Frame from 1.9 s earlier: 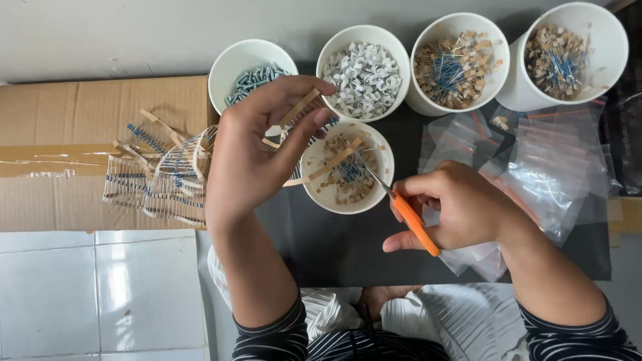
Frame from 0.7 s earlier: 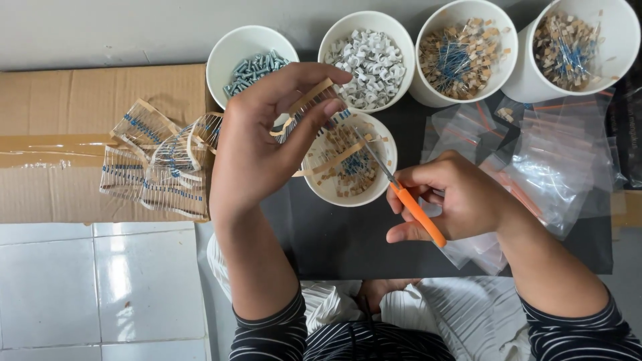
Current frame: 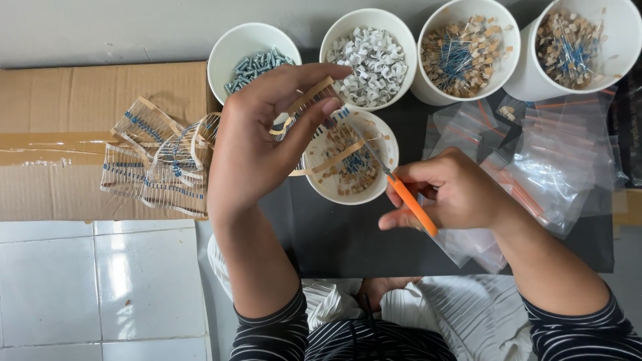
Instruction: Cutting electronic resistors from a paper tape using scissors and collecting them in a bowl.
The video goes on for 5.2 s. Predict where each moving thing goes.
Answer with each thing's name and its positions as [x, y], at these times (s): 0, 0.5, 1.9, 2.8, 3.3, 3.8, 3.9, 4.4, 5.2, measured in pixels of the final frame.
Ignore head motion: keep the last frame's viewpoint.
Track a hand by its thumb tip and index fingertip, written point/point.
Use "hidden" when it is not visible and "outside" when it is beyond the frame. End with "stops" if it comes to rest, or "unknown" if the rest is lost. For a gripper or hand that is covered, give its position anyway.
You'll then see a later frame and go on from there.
orange-handled scissors: [396, 185] [399, 190] [392, 181] [394, 181] [408, 192] [402, 198] [400, 197] [397, 189] [396, 187]
paper tape strip of blue resistors: [186, 152] [190, 150] [199, 148] [193, 151] [185, 155] [190, 156] [191, 155] stops
left hand: [334, 99]/[345, 71] [341, 109]/[354, 76] [360, 132]/[371, 94] [351, 140]/[344, 131] [333, 114]/[330, 110] [345, 119]/[337, 112] [346, 118]/[338, 114] [342, 116]/[335, 111] [358, 140]/[352, 131]
right hand: [383, 233]/[402, 209] [388, 243]/[403, 212] [379, 228]/[394, 211] [377, 229]/[398, 211] [397, 246]/[406, 213] [395, 253]/[401, 222] [392, 251]/[401, 220] [385, 241]/[400, 212] [384, 239]/[401, 210]

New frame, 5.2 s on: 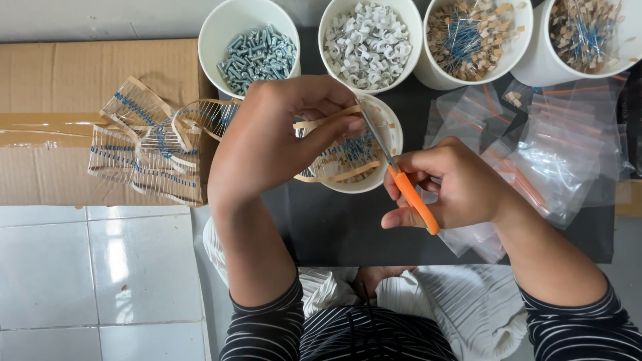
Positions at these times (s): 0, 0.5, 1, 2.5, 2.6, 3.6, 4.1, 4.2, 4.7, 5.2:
left hand: [360, 125]/[353, 116] [364, 126]/[356, 123] [361, 130]/[355, 121] [349, 94]/[343, 92] [351, 95]/[345, 97] [363, 118]/[358, 114] [368, 122]/[359, 123] [367, 123]/[357, 122] [376, 110]/[366, 116] [370, 106]/[363, 120]
right hand: [384, 230]/[402, 200] [380, 223]/[398, 201] [379, 217]/[398, 199] [387, 229]/[404, 189] [385, 229]/[407, 190] [383, 224]/[404, 189] [379, 214]/[403, 184] [379, 214]/[404, 186] [377, 213]/[399, 184] [375, 214]/[406, 190]

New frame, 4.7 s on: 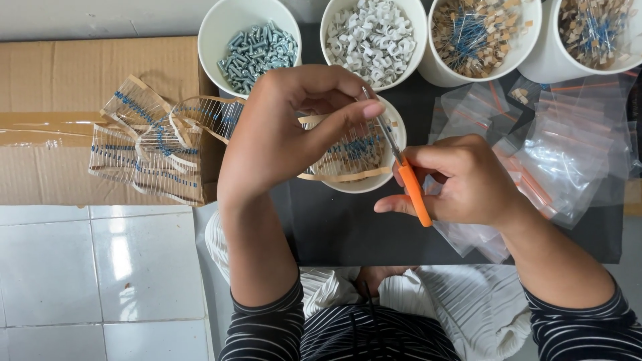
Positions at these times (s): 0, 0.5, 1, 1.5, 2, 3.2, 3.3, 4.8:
paper tape strip of blue resistors: [181, 130] [182, 130] [182, 131] [181, 131] [181, 130] [178, 134] [178, 134] [168, 143]
left hand: [379, 109]/[368, 115] [373, 106]/[365, 120] [369, 114]/[363, 120] [369, 111]/[362, 121] [375, 120]/[369, 133] [343, 146]/[352, 125] [342, 150]/[343, 129] [333, 76]/[322, 59]
right hand: [380, 214]/[402, 184] [377, 215]/[410, 190] [380, 217]/[409, 190] [391, 224]/[404, 172] [393, 200]/[405, 169] [420, 219]/[403, 168] [417, 216]/[401, 167] [411, 209]/[402, 160]

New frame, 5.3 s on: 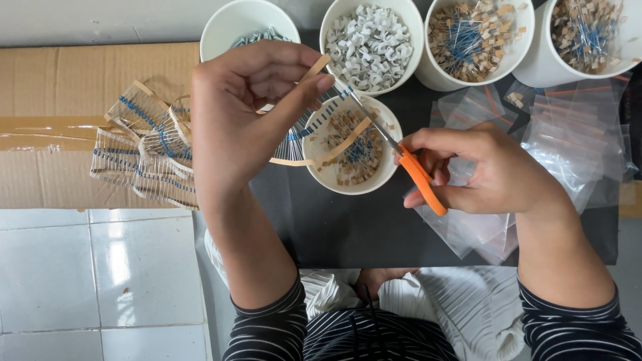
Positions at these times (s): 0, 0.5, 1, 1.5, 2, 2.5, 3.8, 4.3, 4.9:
orange-handled scissors: [404, 157] [406, 157] [404, 155] [401, 152] [399, 155] [399, 163] [413, 177] [413, 180] [421, 178]
paper tape strip of blue resistors: [172, 144] [174, 142] [179, 134] [181, 133] [179, 136] [182, 137] [178, 137] [174, 139] [169, 142]
left hand: [333, 79]/[324, 65] [333, 81]/[329, 66] [354, 100]/[353, 75] [359, 105]/[354, 72] [354, 97]/[351, 93] [354, 104]/[348, 111] [341, 120]/[340, 108] [330, 96]/[326, 94] [316, 78]/[311, 79]
right hand: [405, 210]/[400, 163] [403, 210]/[400, 164] [402, 208]/[399, 158] [403, 185]/[392, 155] [398, 197]/[392, 161] [396, 209]/[392, 171] [423, 226]/[412, 196] [431, 227]/[410, 201] [441, 210]/[414, 201]

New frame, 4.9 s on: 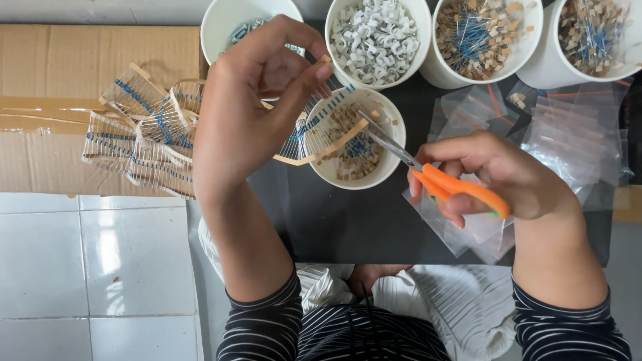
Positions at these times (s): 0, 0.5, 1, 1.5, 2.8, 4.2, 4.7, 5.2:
orange-handled scissors: [426, 173] [433, 163] [417, 161] [410, 158] [406, 156] [398, 158] [408, 168] [417, 143]
paper tape strip of blue resistors: [171, 125] [166, 127] [158, 124] [154, 120] [162, 112] [164, 111] [167, 114] [170, 115]
left hand: [326, 65]/[321, 66] [327, 73]/[320, 85] [321, 55]/[316, 68] [324, 52]/[319, 64] [333, 85]/[342, 70] [348, 86]/[347, 108] [347, 114]/[355, 116] [345, 131]/[353, 129]
right hand: [447, 206]/[418, 197] [471, 180]/[425, 195] [427, 205]/[402, 167] [411, 209]/[393, 165] [402, 206]/[391, 161] [389, 203]/[384, 163] [419, 212]/[400, 187] [414, 192]/[405, 159]

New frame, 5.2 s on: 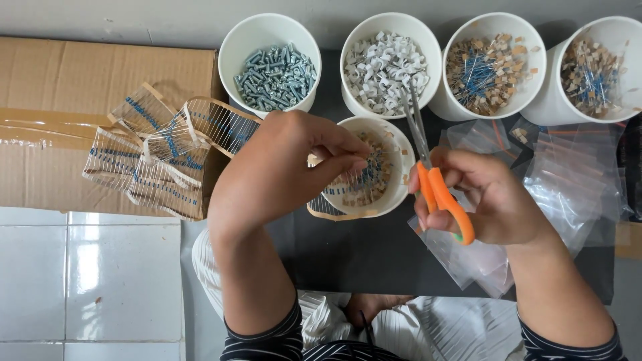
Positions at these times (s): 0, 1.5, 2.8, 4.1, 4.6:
orange-handled scissors: [429, 175] [437, 177] [418, 197] [408, 193] [420, 205]
paper tape strip of blue resistors: [186, 138] [178, 151] [185, 150] [184, 150] [176, 152]
left hand: [360, 161]/[367, 160] [356, 127]/[377, 114] [360, 128]/[362, 140] [364, 160]/[364, 168] [346, 113]/[345, 139]
right hand: [428, 225]/[417, 190] [416, 221]/[412, 184] [399, 245]/[402, 208] [393, 241]/[397, 209] [406, 254]/[409, 216]

